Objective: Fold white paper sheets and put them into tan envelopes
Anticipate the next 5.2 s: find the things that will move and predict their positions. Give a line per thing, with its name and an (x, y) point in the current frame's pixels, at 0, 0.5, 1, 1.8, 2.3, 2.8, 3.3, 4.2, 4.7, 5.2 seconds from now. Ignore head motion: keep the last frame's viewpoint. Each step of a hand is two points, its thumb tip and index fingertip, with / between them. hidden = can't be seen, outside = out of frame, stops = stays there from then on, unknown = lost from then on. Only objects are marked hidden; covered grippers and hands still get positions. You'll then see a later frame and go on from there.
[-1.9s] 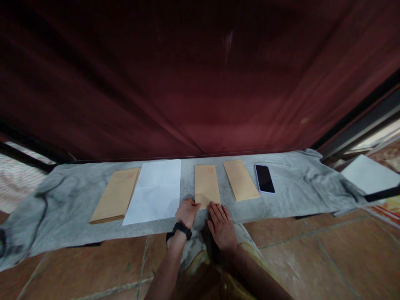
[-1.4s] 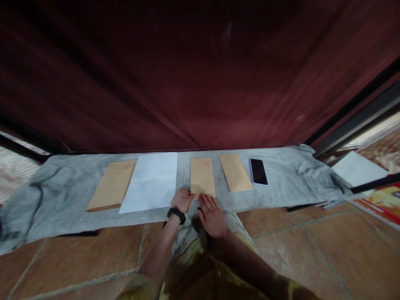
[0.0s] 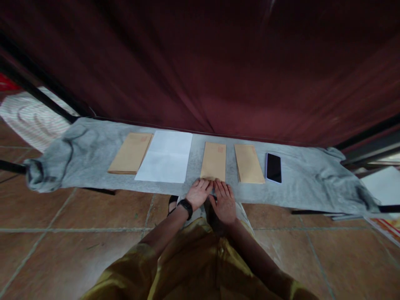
tan envelope: (214, 162) (213, 162) (214, 161) (214, 162) (214, 162) (214, 161) (228, 156) (249, 157) (249, 161) (249, 161)
left hand: (207, 190)/(213, 183) (203, 189)/(208, 182) (202, 189)/(206, 181) (202, 190)/(204, 181) (202, 189)/(205, 181) (204, 177)/(202, 172) (222, 169)/(218, 166) (246, 174)/(241, 169) (245, 177)/(241, 172) (242, 180)/(240, 169)
right hand: (211, 196)/(214, 182) (218, 194)/(220, 182) (210, 194)/(211, 182) (213, 193)/(213, 182) (209, 193)/(209, 182) (208, 192)/(209, 182) (228, 174)/(222, 174) (263, 173)/(260, 174) (261, 178)/(261, 176) unknown

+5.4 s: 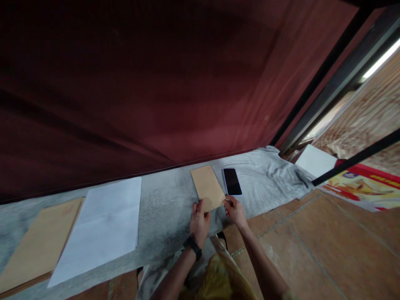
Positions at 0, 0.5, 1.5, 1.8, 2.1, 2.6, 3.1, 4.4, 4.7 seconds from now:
left hand: (207, 214)/(205, 200) (204, 213)/(204, 202) (205, 212)/(205, 206) (204, 212)/(206, 206) (203, 213)/(206, 207) (206, 214)/(208, 207) (206, 215)/(210, 208) (134, 254)/(126, 238) (171, 240)/(170, 223)
right hand: (224, 201)/(224, 197) (223, 204)/(222, 199) (224, 204)/(223, 199) (225, 203)/(223, 199) (225, 203)/(223, 200) (225, 203)/(224, 201) (224, 207)/(222, 200) (176, 227)/(168, 223) (193, 222)/(186, 215)

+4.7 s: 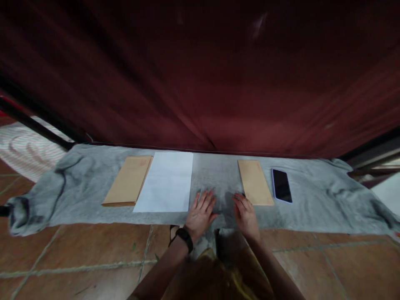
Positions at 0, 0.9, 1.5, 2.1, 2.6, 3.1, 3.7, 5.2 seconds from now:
left hand: (216, 215)/(216, 201) (232, 207)/(234, 196) (250, 208)/(252, 195) (250, 211)/(252, 199) (223, 199)/(222, 185) (181, 203)/(173, 191) (180, 202)/(174, 190) (183, 201)/(171, 188)
right hand: (237, 207)/(231, 199) (268, 206)/(267, 195) (270, 206)/(270, 197) (270, 207)/(270, 198) (258, 211)/(256, 200) (196, 184)/(192, 183) (188, 182)/(185, 176) unknown

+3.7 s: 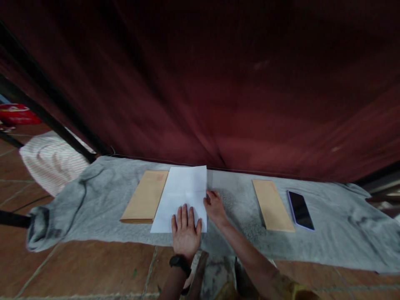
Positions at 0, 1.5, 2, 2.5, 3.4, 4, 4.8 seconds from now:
white paper sheet: (182, 197) (184, 197) (183, 197) (183, 196) (237, 185) (242, 190) (235, 224)
left hand: (199, 221)/(193, 208) (202, 220)/(190, 205) (203, 219)/(189, 205) (202, 220)/(190, 205) (213, 189)/(209, 186) (224, 201)/(219, 198) (211, 234)/(216, 221)

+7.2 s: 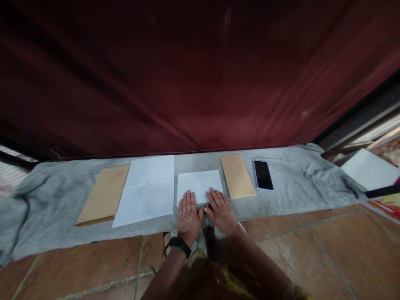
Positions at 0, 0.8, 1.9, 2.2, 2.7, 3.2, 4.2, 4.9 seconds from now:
white paper sheet: (200, 187) (200, 187) (200, 188) (201, 188) (201, 187) (202, 187) (196, 174) (201, 196)
left hand: (200, 209)/(193, 194) (213, 214)/(210, 198) (205, 220)/(196, 202) (201, 220)/(190, 203) (199, 218)/(189, 203) (193, 183)/(194, 174) (185, 175)/(183, 176) (190, 199)/(191, 193)
right hand: (206, 210)/(207, 194) (215, 211)/(214, 196) (207, 219)/(205, 203) (213, 216)/(212, 200) (217, 215)/(216, 200) (206, 217)/(205, 203) (223, 190)/(216, 190) (223, 208)/(220, 196)

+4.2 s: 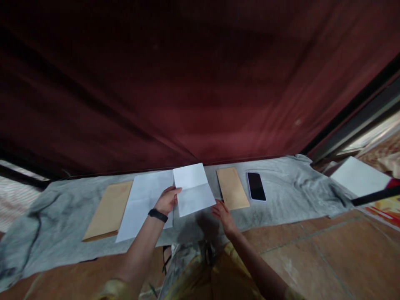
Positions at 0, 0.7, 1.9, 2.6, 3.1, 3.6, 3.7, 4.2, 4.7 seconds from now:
white paper sheet: (194, 188) (198, 209) (193, 200) (203, 195) (199, 196) stops
left hand: (184, 190)/(182, 190) (188, 213)/(189, 207) (188, 195)/(187, 190) (196, 209)/(201, 201) (199, 216)/(202, 206) (199, 219)/(203, 209) (202, 220)/(204, 210) (206, 222)/(206, 210) (205, 221)/(207, 210)
right hand: (219, 203)/(213, 202) (219, 220)/(217, 208) (214, 216)/(204, 203) unknown

